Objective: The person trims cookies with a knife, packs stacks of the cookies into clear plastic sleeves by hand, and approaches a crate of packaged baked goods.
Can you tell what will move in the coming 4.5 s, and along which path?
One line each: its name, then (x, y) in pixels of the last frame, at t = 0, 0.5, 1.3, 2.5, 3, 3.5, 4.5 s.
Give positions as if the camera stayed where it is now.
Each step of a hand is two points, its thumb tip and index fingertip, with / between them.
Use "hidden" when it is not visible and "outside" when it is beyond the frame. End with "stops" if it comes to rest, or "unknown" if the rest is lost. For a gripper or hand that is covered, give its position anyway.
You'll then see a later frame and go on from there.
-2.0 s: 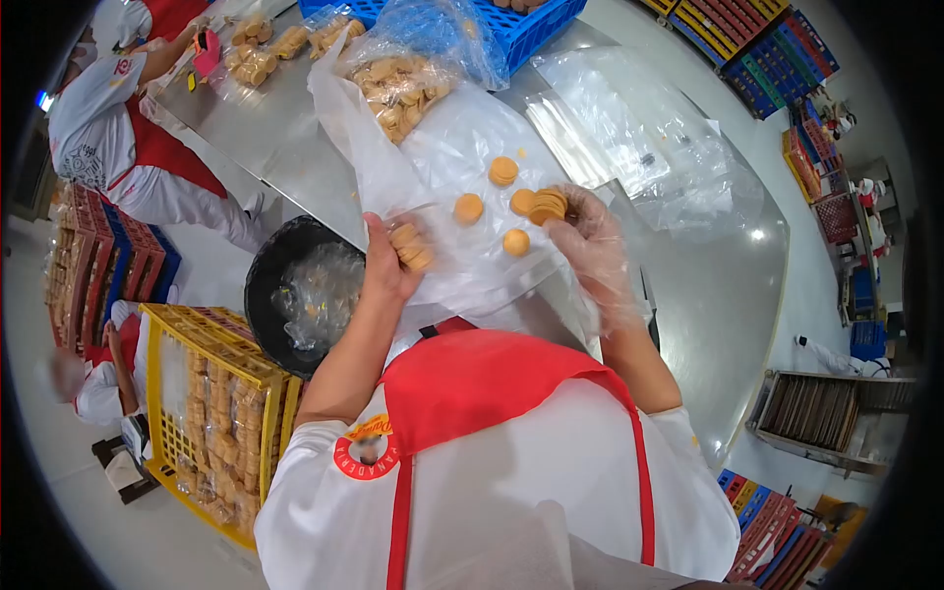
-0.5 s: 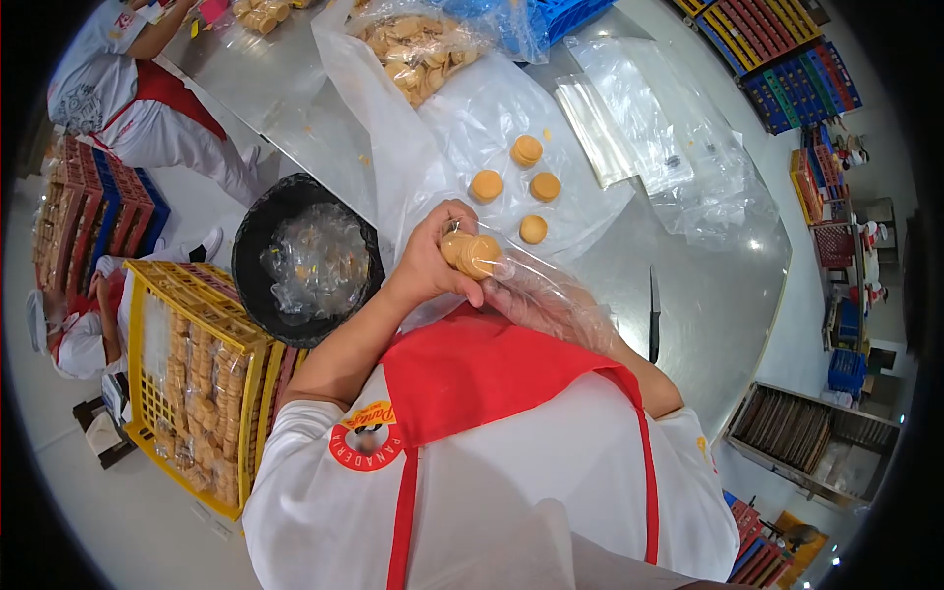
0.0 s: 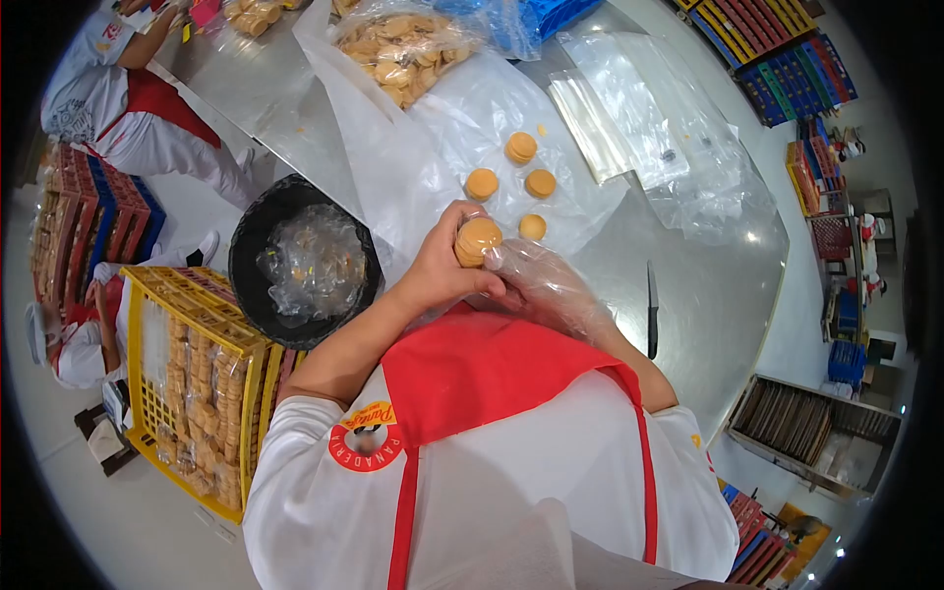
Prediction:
clear plastic sleeve with cookies: (487, 252) (481, 259) (469, 244) (396, 200) (397, 203) (398, 206) (389, 206)
left hand: (507, 292)/(488, 219) (481, 219)/(485, 212) (467, 282)/(486, 201) (355, 204)/(405, 169) (355, 211)/(406, 169) (359, 206)/(406, 166) (348, 213)/(395, 169)
right hand: (493, 247)/(493, 272) (549, 238)/(502, 231) (551, 282)/(513, 237) (548, 191)/(550, 189) (554, 190)/(553, 183) (599, 188)/(603, 179) (512, 182)/(514, 162)

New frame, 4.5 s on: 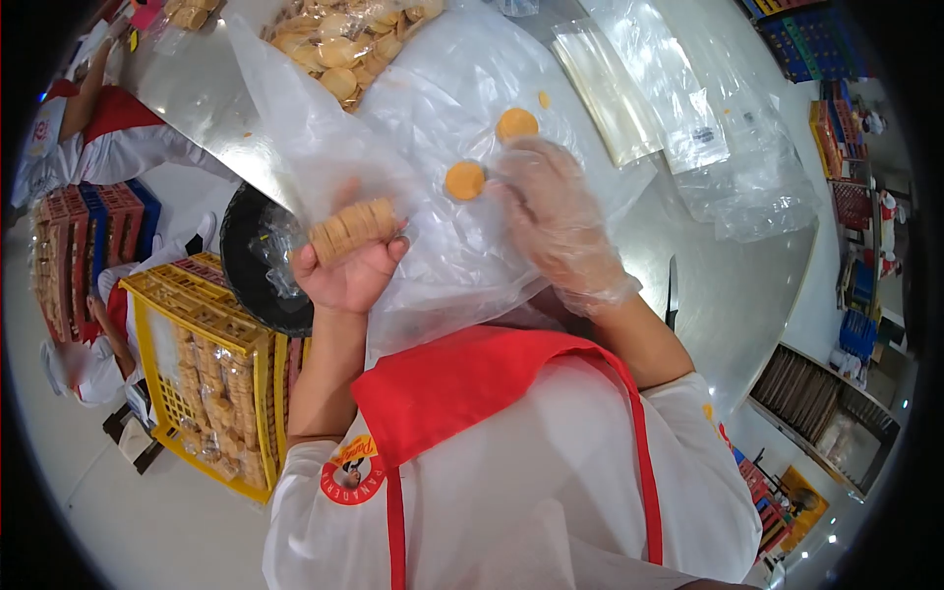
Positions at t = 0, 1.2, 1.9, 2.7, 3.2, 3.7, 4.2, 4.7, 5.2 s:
black-handled knife: (673, 294) (673, 294) (673, 294) (668, 297) (618, 247) (455, 183) (433, 214) (457, 232) (489, 235)
clear plastic sleeve with cookies: (351, 226) (298, 181) (428, 100) (419, 109) stops
stack of round cookies: (465, 180) (465, 180) (465, 180) (465, 180) (465, 180) (451, 200) (437, 221) (438, 248) (419, 228)
left hand: (299, 254)/(353, 179) (302, 236)/(259, 172) (467, 128)/(406, 71) (430, 197)/(406, 164) (438, 231)/(422, 203) (419, 252)/(409, 233) (435, 258)/(431, 194) (444, 286)/(439, 224) (428, 267)/(414, 210)
right hand: (501, 194)/(503, 169) (414, 306)/(405, 263) (411, 329)/(382, 302) (668, 336)/(683, 318) (618, 301)/(629, 281) (461, 211)/(467, 193) (441, 266)/(444, 225) (487, 294)/(469, 259) (532, 297)/(511, 270)

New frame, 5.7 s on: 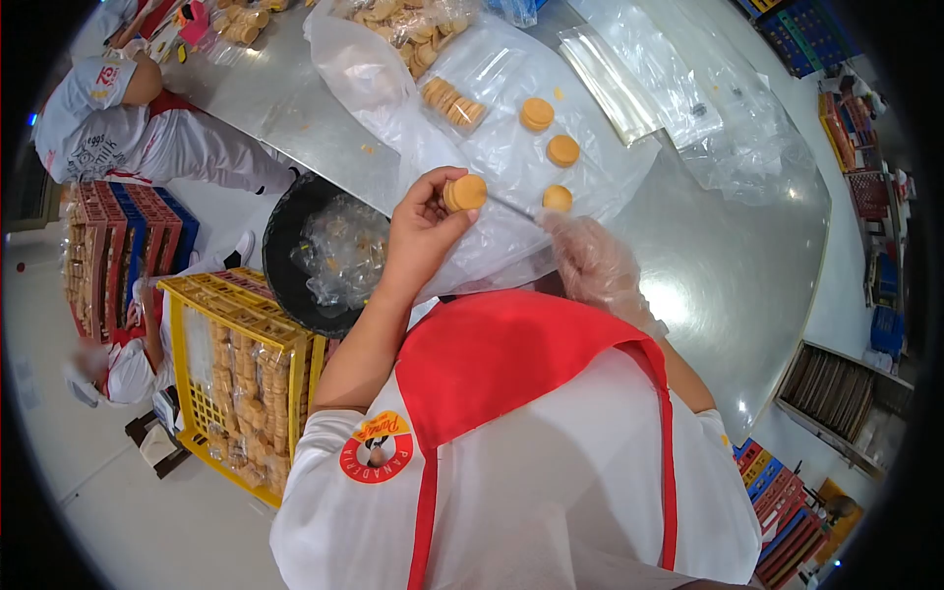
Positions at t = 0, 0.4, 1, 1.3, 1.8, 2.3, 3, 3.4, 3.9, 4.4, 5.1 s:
black-handled knife: (521, 212) (532, 201) (512, 213) (527, 199) (505, 208) (489, 209) (485, 213) (501, 186) (522, 150) (505, 170) (518, 169)
stack of round cookies: (465, 193) (468, 194) (472, 195) (472, 194) (474, 194) (478, 201) (475, 197) (480, 201) (475, 199) (489, 206) (501, 212)
left hand: (475, 214)/(464, 171) (477, 215)/(467, 169) (479, 217)/(470, 172) (479, 215)/(469, 170) (480, 216)/(471, 171) (481, 224)/(477, 179) (477, 220)/(471, 176) (483, 224)/(477, 177) (482, 223)/(474, 178) (485, 231)/(512, 210) (503, 241)/(499, 182)
right hand: (561, 248)/(544, 220) (562, 241)/(549, 211) (557, 240)/(543, 211) (560, 240)/(547, 210) (550, 242)/(534, 213) (551, 233)/(531, 204) (546, 234)/(528, 208) (544, 231)/(524, 203) (548, 184)/(540, 173) (516, 186)/(510, 207) (518, 209)/(515, 205)

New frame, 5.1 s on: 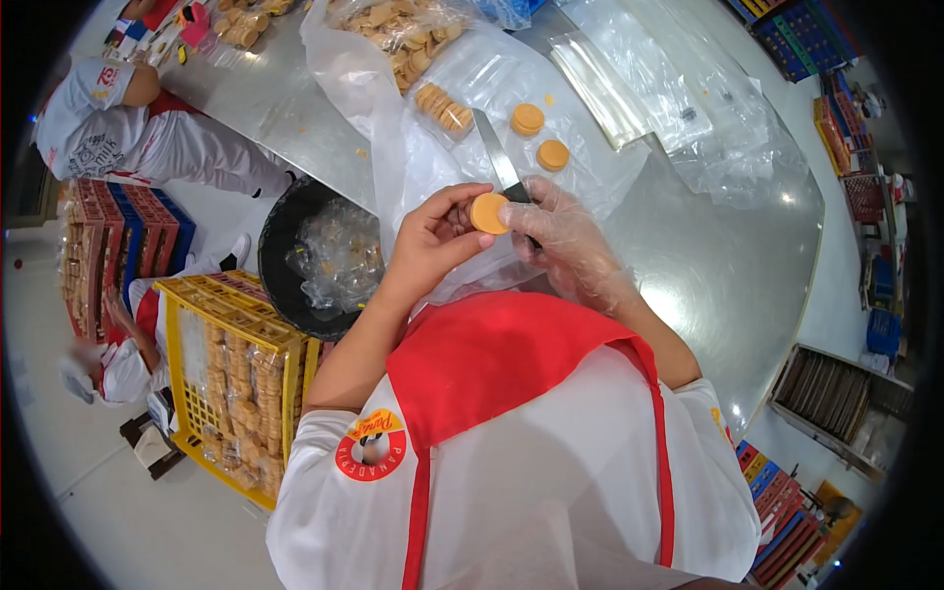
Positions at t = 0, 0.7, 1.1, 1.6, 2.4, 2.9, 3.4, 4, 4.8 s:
black-handled knife: (504, 171) (510, 221) (514, 223) (509, 224) (516, 222) (616, 169) (633, 186) stops
stack of round cookies: (490, 214) (471, 205) (475, 211) (479, 213) (481, 216) (474, 209) (492, 227) (615, 173) (552, 198)
left hand: (491, 241)/(488, 185) (480, 230)/(473, 179) (485, 236)/(479, 186) (490, 235)/(483, 189) (489, 242)/(485, 195) (486, 233)/(475, 186) (496, 251)/(499, 211) (461, 221)/(451, 182) (464, 257)/(454, 218)
right hand: (505, 210)/(504, 207) (554, 241)/(545, 221) (555, 244)/(544, 226) (550, 251)/(536, 227) (549, 239)/(542, 219) (631, 192)/(633, 167) (494, 251)/(503, 237) (594, 188)/(610, 180) (554, 215)/(559, 197)

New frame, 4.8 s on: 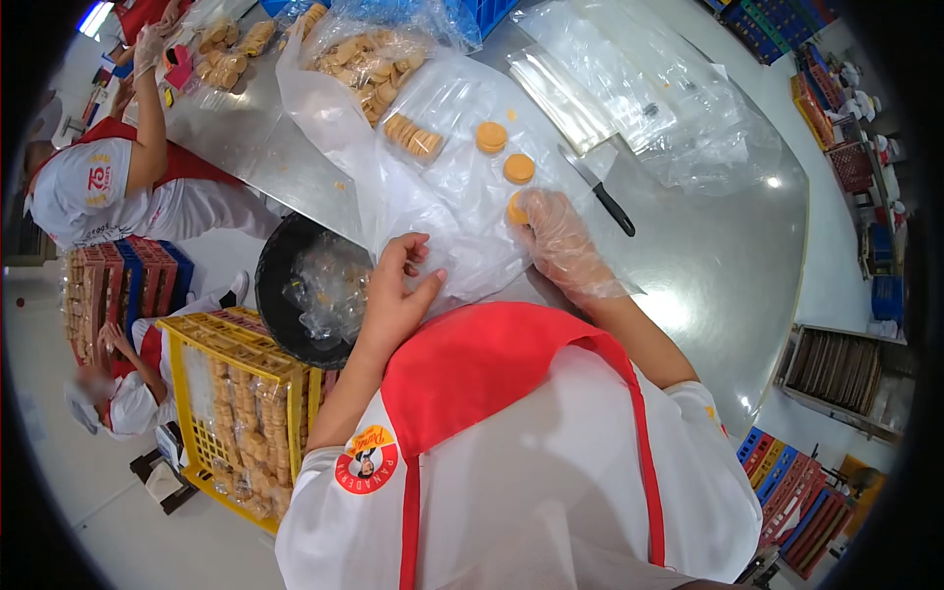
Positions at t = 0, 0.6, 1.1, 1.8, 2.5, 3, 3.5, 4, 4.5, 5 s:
clear plastic sleeve with cookies: (417, 133) (417, 133) (417, 133) (417, 133) (404, 151) (444, 215) (452, 220) (465, 249) (457, 252) (451, 205)
stack of round cookies: (518, 211) (523, 200) (557, 169) (516, 164) (501, 207) (533, 155) (529, 225) (485, 260) (466, 268) (460, 208)
stack of round cookies: (518, 215) (523, 205) (562, 165) hidden hidden hidden hidden hidden hidden hidden
left hand: (438, 276)/(425, 240) (453, 276)/(450, 237) (446, 261)/(446, 225) (436, 169)/(392, 118) (429, 164)/(372, 125) (455, 246)/(405, 171) (452, 254)/(422, 171) (445, 257)/(449, 187) (447, 257)/(436, 184) (451, 234)/(426, 154)
right hand: (521, 226)/(523, 209) (530, 217)/(528, 203) (554, 175)/(563, 141) (525, 161)/(514, 147) (507, 220)/(500, 178) (534, 175)/(545, 118) (541, 245)/(529, 183) (505, 289)/(477, 227) (489, 271)/(467, 248) (511, 236)/(480, 217)

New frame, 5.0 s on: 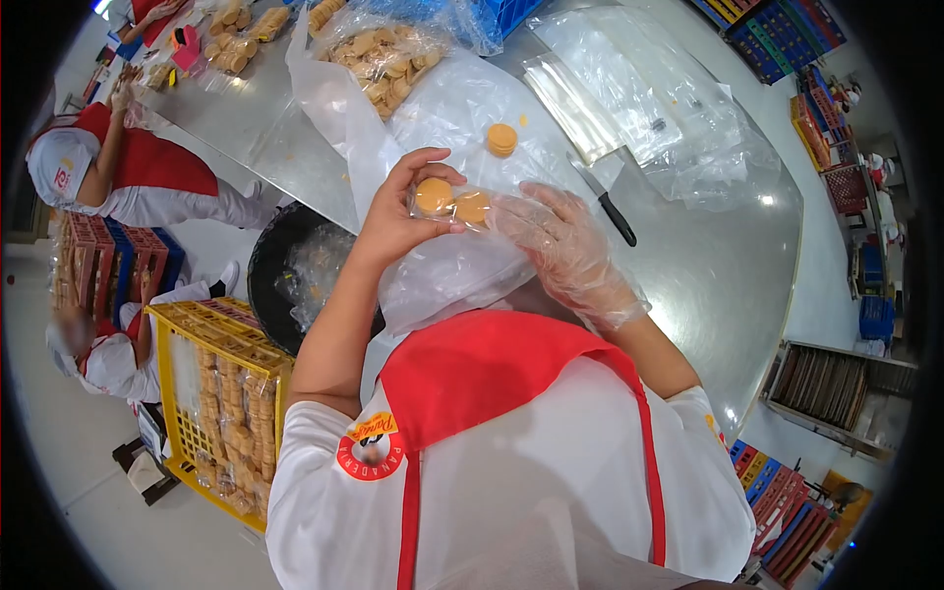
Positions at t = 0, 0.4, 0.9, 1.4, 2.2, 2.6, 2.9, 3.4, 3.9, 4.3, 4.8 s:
black-handled knife: (603, 198) (603, 198) (603, 198) (603, 198) (603, 198) (603, 198) (603, 198) (600, 191) (487, 127) (487, 148) (486, 138)
clear plastic sleeve with cookies: (463, 205) (475, 202) stops
stack of round cookies: (474, 208) (482, 207) (489, 194) stops
left hand: (464, 234)/(444, 152) (471, 230)/(462, 153) (467, 212)/(466, 141) (456, 214)/(463, 146) (443, 220)/(456, 153) (434, 219)/(446, 140) (412, 191)/(408, 128) (420, 192)/(418, 167) (419, 215)/(416, 186) (411, 218)/(407, 192) (412, 216)/(411, 191)
right hand: (523, 239)/(497, 218) (533, 241)/(508, 213) (545, 237)/(525, 211) (552, 247)/(532, 222) (521, 272)/(505, 213) (523, 269)/(514, 212) (588, 250)/(587, 223) (620, 220)/(619, 205) (495, 147)/(497, 133) (500, 154)/(502, 134) (500, 146)/(509, 130)

